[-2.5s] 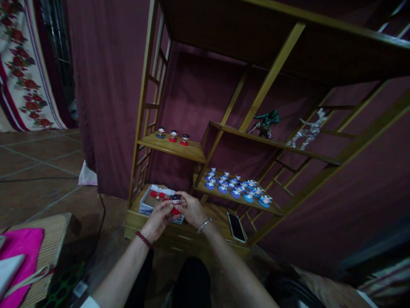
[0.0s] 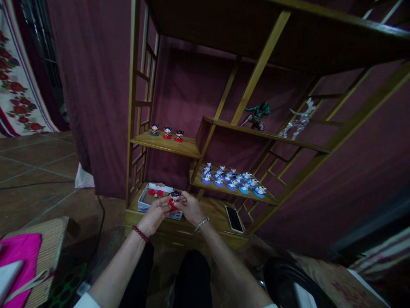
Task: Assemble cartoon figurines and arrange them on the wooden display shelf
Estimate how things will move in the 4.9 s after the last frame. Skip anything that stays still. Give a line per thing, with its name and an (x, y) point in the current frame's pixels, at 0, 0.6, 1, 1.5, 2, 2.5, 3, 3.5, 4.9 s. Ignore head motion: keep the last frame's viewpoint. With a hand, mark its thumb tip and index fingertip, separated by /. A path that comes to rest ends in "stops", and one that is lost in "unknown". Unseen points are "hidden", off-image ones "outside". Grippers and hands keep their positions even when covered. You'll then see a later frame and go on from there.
black-haired cartoon figurine on red base: (174, 199) (174, 198) (174, 196) (174, 191) (176, 184) (176, 176) (176, 170) (178, 163) (186, 140)
left hand: (175, 207)/(176, 199) (174, 204)/(175, 197) (173, 201)/(174, 194) (173, 196)/(174, 189) (175, 190)/(175, 182) (177, 183)/(176, 175) (176, 174)/(175, 168) (174, 168)/(174, 162) (179, 149)/(184, 144)
right hand: (175, 203)/(176, 202) (174, 202)/(175, 198) (174, 198)/(175, 195) (173, 194)/(174, 190) (175, 189)/(176, 184) (175, 185)/(176, 177) (174, 179)/(176, 171) (176, 171)/(178, 164) (183, 148)/(186, 143)

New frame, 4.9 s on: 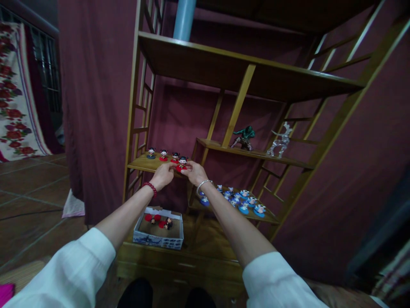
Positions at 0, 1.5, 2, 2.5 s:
left hand: (175, 172)/(180, 167) (177, 170)/(183, 170) (181, 169)/(184, 170) (185, 168)/(184, 171)
right hand: (179, 171)/(181, 166) (186, 167)/(189, 164) stops

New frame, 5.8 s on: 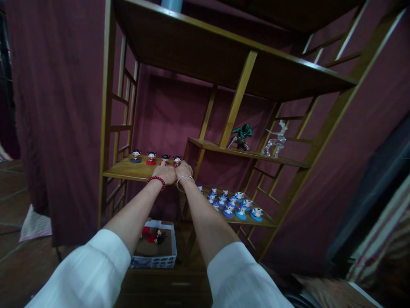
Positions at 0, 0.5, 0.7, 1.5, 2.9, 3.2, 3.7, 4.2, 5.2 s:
left hand: (176, 174)/(175, 177) (176, 174)/(174, 178) (175, 174)/(174, 178) (175, 173)/(174, 176) (162, 170)/(164, 171) (162, 170)/(163, 170) (161, 170)/(162, 171) (160, 171)/(163, 169) (141, 215)/(149, 210)
right hand: (179, 168)/(179, 166) (180, 168)/(179, 166) (180, 168)/(179, 166) (179, 166)/(179, 166) (173, 170)/(167, 169) (172, 170)/(167, 170) (173, 170)/(168, 169) (174, 171)/(167, 168) (151, 221)/(142, 215)

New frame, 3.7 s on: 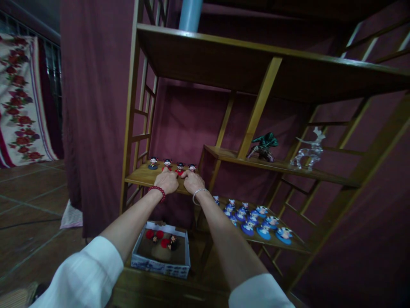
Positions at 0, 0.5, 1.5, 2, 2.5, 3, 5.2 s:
left hand: (175, 179)/(177, 179) (174, 180)/(177, 178) (155, 222)/(163, 217) (155, 254)/(158, 251) (155, 254)/(155, 255) (161, 253)/(161, 253) (161, 255)/(164, 255)
right hand: (187, 180)/(182, 178) (187, 180)/(181, 177) (165, 229)/(156, 222) (163, 256)/(160, 247) (164, 263)/(162, 256) (165, 265)/(163, 255) (168, 254)/(167, 251)

